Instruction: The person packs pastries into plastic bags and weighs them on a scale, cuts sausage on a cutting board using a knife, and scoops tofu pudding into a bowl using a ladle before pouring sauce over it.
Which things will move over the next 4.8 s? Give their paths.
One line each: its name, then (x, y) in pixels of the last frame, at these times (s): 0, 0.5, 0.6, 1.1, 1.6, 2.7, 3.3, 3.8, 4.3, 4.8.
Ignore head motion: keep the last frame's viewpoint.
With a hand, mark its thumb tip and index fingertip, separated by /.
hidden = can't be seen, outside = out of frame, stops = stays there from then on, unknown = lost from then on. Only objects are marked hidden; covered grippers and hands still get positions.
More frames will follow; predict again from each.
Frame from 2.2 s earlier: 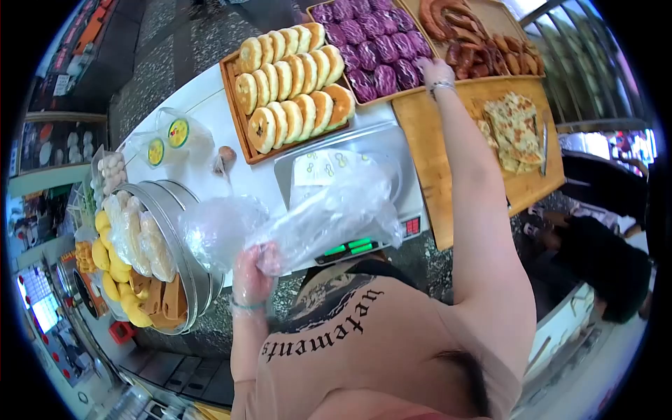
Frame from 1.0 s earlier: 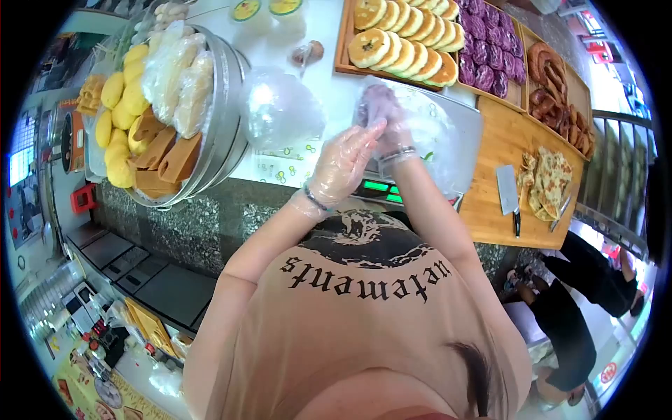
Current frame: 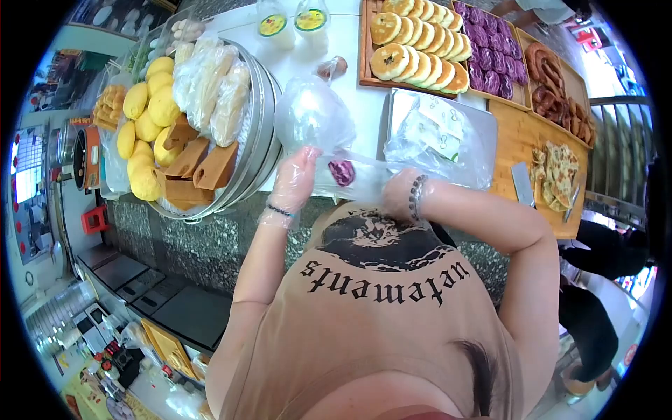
purple swirled bun: (341, 172) (353, 175) (356, 173) hidden hidden hidden hidden hidden hidden hidden
small clear plastic bag: (346, 175) (337, 174) (337, 172) (350, 175) (362, 180) (381, 189) (383, 202) (395, 202) (408, 206) (408, 203)
left hand: (313, 153)/(317, 154) (276, 164)/(277, 159) (272, 166)/(268, 164) (355, 169)/(359, 171) (363, 185)/(362, 183) (389, 186)/(385, 185) (386, 177)/(381, 183) (402, 186)/(403, 185) (414, 192)/(417, 186) (387, 193)/(378, 182)
right hand: (384, 208)/(394, 200) (386, 198)/(399, 187) (389, 200)/(403, 187) (355, 173)/(357, 167) (368, 171)/(370, 167) (381, 172)/(376, 169) (382, 191)/(377, 207) (389, 183)/(383, 201) (398, 187)/(392, 205) (406, 177)/(394, 192)

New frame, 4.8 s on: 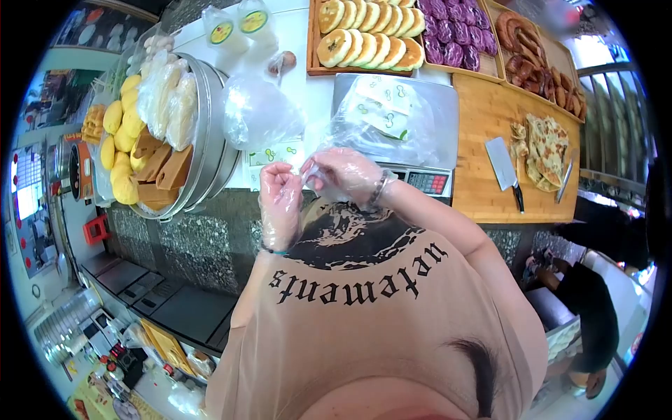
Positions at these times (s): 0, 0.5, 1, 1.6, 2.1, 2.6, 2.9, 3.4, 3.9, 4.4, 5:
purple swirled bun: hidden (318, 183) (293, 182) (257, 181) (300, 145) (331, 158) (345, 164) (316, 100) (349, 114) (385, 132) (373, 133)
small clear plastic bag: (323, 185) (315, 181) (275, 163) (255, 173) (297, 144) (332, 151) (333, 158) (310, 95) (297, 79) (383, 130) (372, 128)
clear plastic carrier bag: (386, 118) (386, 118) (386, 118) (386, 118) (386, 118) (386, 118) (386, 118) (386, 118) (386, 118) (400, 126) (395, 115)
left hand: (297, 177)/(288, 167) (307, 184)/(310, 168) (269, 138)/(292, 151) (254, 154)/(272, 170) (246, 127)/(260, 148) (322, 144)/(332, 134) (307, 145)/(311, 146) (287, 83)/(284, 83) (296, 79)/(294, 80) (342, 142)/(341, 98) (327, 104)/(330, 106)
right hand: (318, 158)/(307, 175) (304, 164)/(309, 186) (280, 137)/(263, 131) (273, 183)/(276, 193) (339, 179)/(335, 185) (333, 140)/(323, 148) (379, 161)/(378, 119) (411, 146)/(432, 119) (450, 138)/(455, 131) (378, 135)/(387, 118) (366, 119)/(365, 115)

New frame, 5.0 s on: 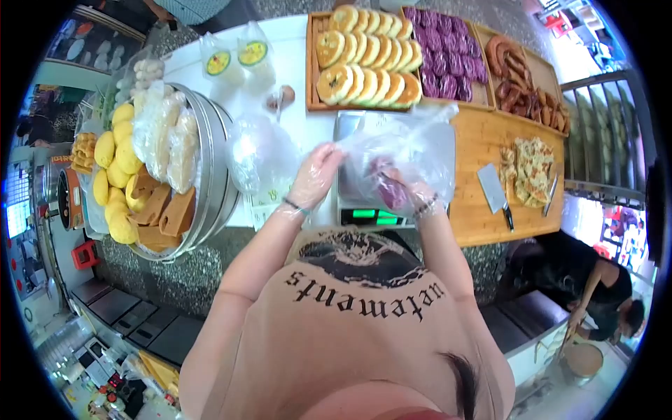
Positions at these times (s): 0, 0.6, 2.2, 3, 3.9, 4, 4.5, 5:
purple swirled bun: (386, 184) (371, 191) (171, 101) (221, 88) hidden hidden hidden hidden
small clear plastic bag: (385, 178) (370, 188) (171, 101) (221, 86) hidden hidden hidden hidden
clear plastic carrier bag: (399, 157) (383, 168) (241, 100) (237, 87) (263, 97) (265, 94) (276, 92) (271, 99)
brown egg in a small bag: (284, 97) (284, 97) hidden (330, 63) (265, 90) (267, 90) (263, 93) (264, 97)
left hand: (342, 156)/(345, 157) (333, 161)/(337, 159) (154, 43)/(181, 40) (213, 63)/(226, 63) (218, 85)/(227, 78) (218, 85)/(228, 77) (236, 109)/(237, 96) (245, 111)/(237, 92)
right hand: (381, 171)/(376, 165) (369, 182)/(363, 173) (250, 73)/(248, 68) (306, 67)/(316, 48) (246, 112)/(246, 103) (240, 114)/(240, 103) (257, 115)/(258, 111) (277, 117)/(271, 110)

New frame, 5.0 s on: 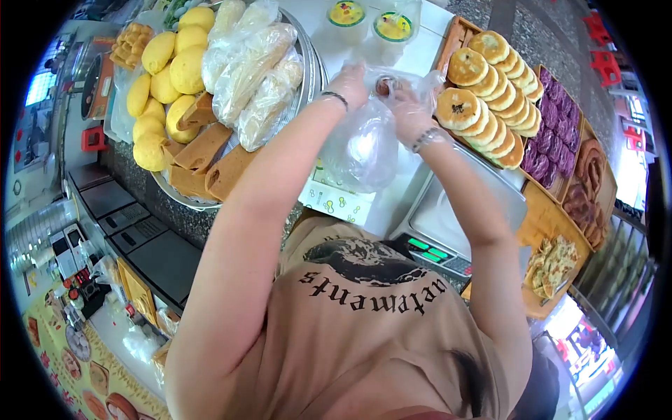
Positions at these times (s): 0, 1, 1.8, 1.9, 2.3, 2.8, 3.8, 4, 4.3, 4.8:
thin transparent plastic bag: hidden (388, 151) (474, 190) (466, 179) (442, 172) (441, 152) (362, 133) (370, 135) (382, 128) (400, 187)
left hand: (361, 87)/(359, 60) (338, 167)/(337, 135) (445, 140)/(458, 107) (441, 109)/(439, 84) (383, 126)/(389, 106) (332, 168)/(351, 159) (138, 9)/(141, 3) (145, 7)/(147, 3) outside (359, 99)/(375, 80)
right hand: (394, 116)/(389, 103) (440, 158)/(442, 153) (483, 236)/(485, 219) (481, 247)/(487, 221) (486, 248)/(489, 228) (523, 223)/(522, 200) (379, 195)/(377, 181) (387, 195)/(388, 184) (405, 192)/(406, 182) (456, 273)/(452, 259)

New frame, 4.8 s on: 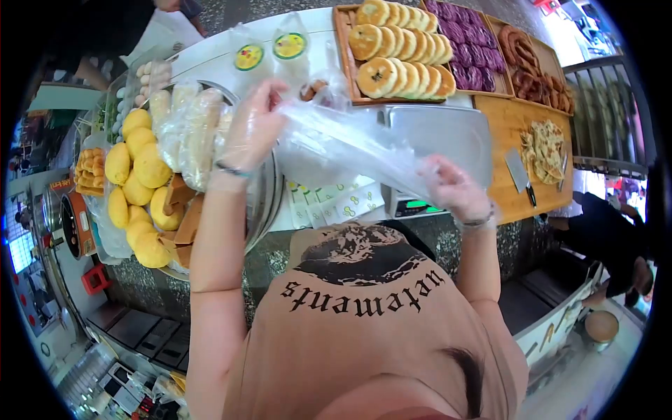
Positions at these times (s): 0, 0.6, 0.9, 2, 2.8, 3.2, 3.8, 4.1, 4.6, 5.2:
thin transparent plastic bag: (352, 147) (438, 160) (424, 144) (394, 179) (421, 154) (412, 161) (404, 158) (410, 162) (406, 156) (433, 137)
sealed drink cup with yellow-green lid: (290, 47) hidden hidden (359, 60) (464, 130) hidden hidden hidden (470, 136) (470, 136)
sealed drink cup with yellow-green lid: (249, 59) (249, 59) (249, 59) (249, 59) (249, 59) (249, 59) (257, 54) (424, 95) (432, 163) (461, 154)
left hand: (286, 106)/(289, 87) (399, 178)/(395, 149) (401, 166)/(391, 138) (371, 198)/(379, 164) (406, 166)/(403, 136) (408, 180)/(411, 156) (405, 184)/(409, 169) (399, 175)/(396, 173) (399, 167)/(391, 144) (417, 138)/(418, 137)
right hand: (441, 183)/(431, 176) (472, 147)/(476, 143) (426, 170)/(428, 144) (370, 45)/(376, 18) (460, 142)/(473, 106) (251, 47)/(257, 6) (265, 64)/(257, 46) (413, 109)/(405, 77) (420, 175)/(421, 144) (451, 110)/(443, 115)

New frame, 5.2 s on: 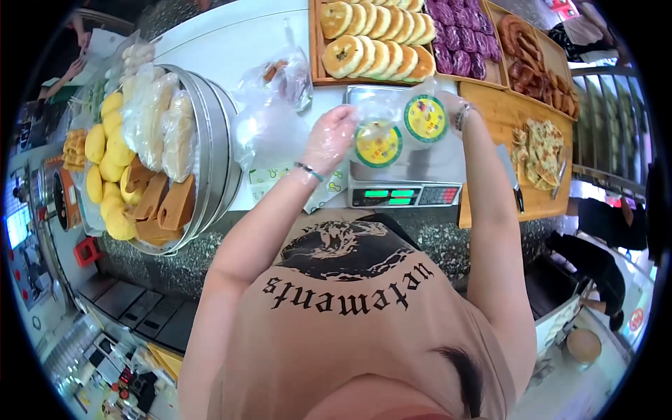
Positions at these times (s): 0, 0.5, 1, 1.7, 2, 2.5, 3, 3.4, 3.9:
thin transparent plastic bag: (391, 121) (398, 127) (402, 129) (422, 124) (417, 121) (418, 118) (447, 124) (413, 124) (286, 41)
sealed drink cup with yellow-green lid: (425, 118) (425, 118) (425, 118) (425, 118) (425, 118) (429, 120) (433, 123) (436, 125) (321, 29)
sealed drink cup with yellow-green lid: (378, 144) (378, 144) (378, 144) (378, 144) (378, 144) (378, 144) (378, 144) (403, 143) (228, 48)
left hand: (357, 120)/(361, 119) (349, 146)/(346, 143) (358, 155)/(369, 154) (382, 151)/(399, 141) (378, 134)/(383, 115) (440, 136)/(451, 120) (437, 145)/(458, 114) (372, 130)/(367, 118) outside
right hand: (421, 93)/(414, 98) (447, 116)/(448, 111) (462, 123)/(462, 121) (488, 102)/(480, 100) (483, 102)/(474, 101) (478, 111)/(465, 99) (489, 107)/(481, 91) (466, 125)/(457, 119) outside

